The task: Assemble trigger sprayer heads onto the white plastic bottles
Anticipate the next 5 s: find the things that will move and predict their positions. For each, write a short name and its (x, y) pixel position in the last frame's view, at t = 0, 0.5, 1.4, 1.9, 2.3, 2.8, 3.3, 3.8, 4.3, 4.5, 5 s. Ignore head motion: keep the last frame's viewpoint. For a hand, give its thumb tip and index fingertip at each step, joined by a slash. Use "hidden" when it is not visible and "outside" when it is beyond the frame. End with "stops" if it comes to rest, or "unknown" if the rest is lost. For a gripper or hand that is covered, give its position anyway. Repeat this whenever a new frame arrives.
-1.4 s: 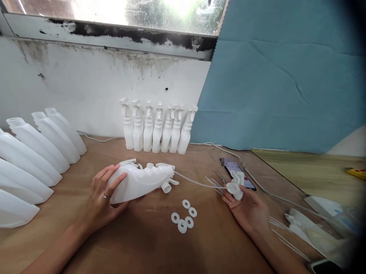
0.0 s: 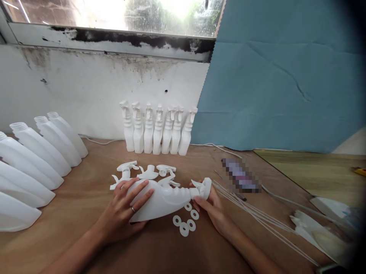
white plastic bottle: (157, 201) (158, 203) (158, 204) (160, 207) (160, 209) (163, 212) (165, 226) (172, 230) (199, 192) (206, 163) (191, 151)
white trigger sprayer head: (203, 189) (203, 191) (203, 191) (205, 191) (209, 195) (212, 195) (215, 187) (199, 170) (253, 151) (250, 134) (204, 121)
left hand: (143, 212)/(154, 192) (143, 213)/(153, 193) (145, 215)/(154, 195) (146, 217)/(155, 199) (147, 224)/(153, 197) (151, 231)/(155, 200) (146, 211)/(151, 200) (156, 235)/(163, 214) (174, 258)/(179, 223) (163, 239)/(178, 223) (160, 213)/(170, 201)
right hand: (196, 194)/(195, 186) (195, 195)/(194, 188) (195, 197)/(195, 186) (196, 194)/(196, 188) (203, 213)/(194, 180) (201, 203)/(193, 187) (209, 198)/(198, 182) (200, 190)/(201, 185) (185, 210)/(189, 193) (193, 173)/(200, 161) (183, 162)/(190, 148)

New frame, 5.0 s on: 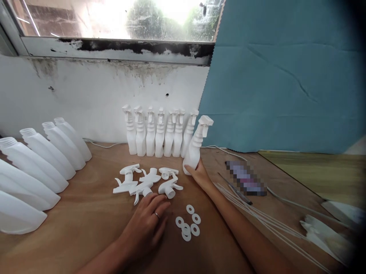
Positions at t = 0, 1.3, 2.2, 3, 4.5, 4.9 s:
white trigger sprayer head: (169, 187) (170, 200) (173, 206) stops
white ring gasket: (190, 209) (171, 199) (171, 201) hidden hidden hidden
left hand: (163, 217)/(172, 204) (169, 211)/(172, 194) (167, 212)/(169, 205) (162, 212)/(170, 202) (163, 213)/(171, 196) (164, 212)/(171, 198)
right hand: (185, 164)/(192, 151) (180, 211)/(170, 203) (183, 211)/(176, 198) (223, 186)/(216, 183) (203, 193)/(198, 197) (200, 192)/(198, 197)

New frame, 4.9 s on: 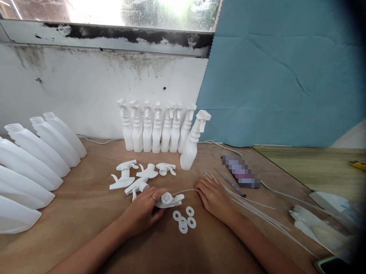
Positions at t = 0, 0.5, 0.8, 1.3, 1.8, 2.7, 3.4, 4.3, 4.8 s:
white plastic bottle: (14, 215) (14, 215) (14, 215) (14, 215) (14, 215) (14, 215) (14, 215) (88, 199) (122, 200)
white trigger sprayer head: (170, 200) (170, 200) (171, 201) (170, 201) (169, 201) (166, 202) (196, 184) (209, 182) (236, 185)
thin translucent dip tube: (197, 190) (197, 171) (213, 162) (228, 197) (204, 187) (192, 167) (184, 165) (170, 183) (196, 200)
left hand: (161, 207)/(169, 192) (161, 207)/(169, 193) (162, 207)/(170, 193) (163, 208)/(172, 194) (163, 207)/(172, 192) (163, 207)/(171, 194) (93, 197)/(84, 196) (115, 196)/(107, 179) (142, 205)/(142, 188)
right hand: (198, 186)/(195, 191) (198, 188)/(197, 182) (195, 185)/(193, 187) (183, 197)/(183, 197) (179, 195)/(177, 195) (171, 197)/(170, 202) (198, 188)/(203, 187) (215, 178)/(210, 179) (239, 180)/(238, 183)

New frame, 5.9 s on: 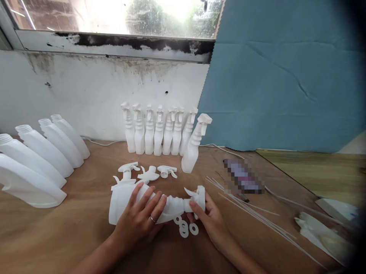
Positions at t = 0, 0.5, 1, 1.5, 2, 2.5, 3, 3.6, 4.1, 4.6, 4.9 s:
white plastic bottle: (146, 206) (146, 207) (146, 208) (147, 209) (147, 211) (151, 215) (152, 214) (155, 214) (166, 141) (179, 141) (180, 145)
white trigger sprayer head: (197, 200) (198, 201) (199, 203) (200, 204) (203, 214) (211, 224) (211, 221) (211, 193) (167, 101) (184, 114) (186, 119)
left hand: (166, 217)/(167, 197) (165, 217)/(166, 198) (165, 218)/(167, 199) (165, 218)/(168, 202) (163, 228)/(166, 206) (165, 234)/(168, 213) (169, 237)/(170, 210) (150, 198)/(154, 187) (167, 147)/(156, 144) (182, 150)/(171, 148) (184, 152)/(173, 149)
right hand: (190, 201)/(190, 194) (189, 205)/(191, 195) (189, 206)/(192, 198) (189, 203)/(194, 199) (190, 239)/(188, 192) (190, 237)/(189, 210) (193, 238)/(188, 203) (200, 206)/(196, 191) (193, 208)/(186, 203) stops

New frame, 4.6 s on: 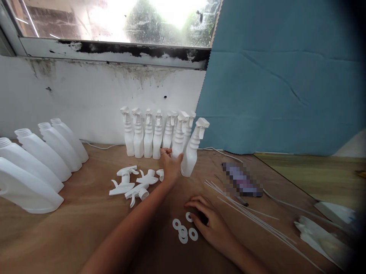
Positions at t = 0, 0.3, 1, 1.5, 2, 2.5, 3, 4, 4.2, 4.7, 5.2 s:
white plastic bottle: (178, 145) (179, 148) (178, 153) stops
white trigger sprayer head: (161, 174) (161, 174) (169, 187) (178, 205) (176, 205) stops
white ring gasket: (189, 217) (189, 217) (189, 215) (188, 201) (176, 202) (175, 201) hidden hidden hidden hidden hidden
thin translucent dip tube: hidden hidden hidden hidden hidden hidden hidden hidden (259, 182) (216, 155) (200, 161)
left hand: (180, 153)/(170, 151) (182, 156)/(172, 153) (164, 195)/(173, 189) (174, 212)/(179, 202) (172, 209)/(176, 207) (175, 221)/(178, 204) (173, 210)/(174, 203) (168, 211)/(175, 200) (168, 211)/(174, 196) (168, 211)/(175, 198) (169, 212)/(177, 193)
right hand: (192, 213)/(185, 209) (192, 212)/(185, 209) (192, 216)/(188, 214) (195, 206)/(190, 206) (185, 213)/(175, 206) (182, 212)/(176, 204) (181, 210)/(175, 201) (233, 184)/(226, 176) (263, 174)/(253, 157) (187, 175)/(184, 187) (176, 185)/(180, 199)

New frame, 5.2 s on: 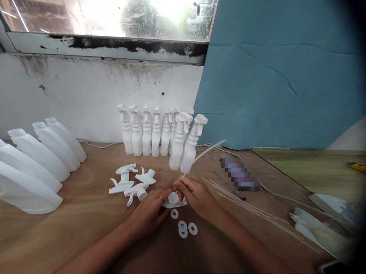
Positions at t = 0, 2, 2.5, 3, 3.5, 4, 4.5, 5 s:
white plastic bottle: (27, 190) hidden (148, 191) (144, 197) (147, 202) (155, 211) (156, 216) (156, 216)
white trigger sprayer head: (174, 201) (210, 191) (238, 183) (248, 181) (240, 182) (202, 197) (202, 201) (201, 201)
thin translucent dip tube: (198, 158) (170, 182) (210, 200) (205, 185) (204, 187) hidden hidden hidden
right hand: (175, 182)/(180, 196) (216, 190)/(212, 186) (241, 181)/(238, 178) (252, 177)/(250, 176) (246, 178)/(242, 178) (201, 199)/(198, 188) (197, 207)/(195, 194) (195, 207)/(194, 193)

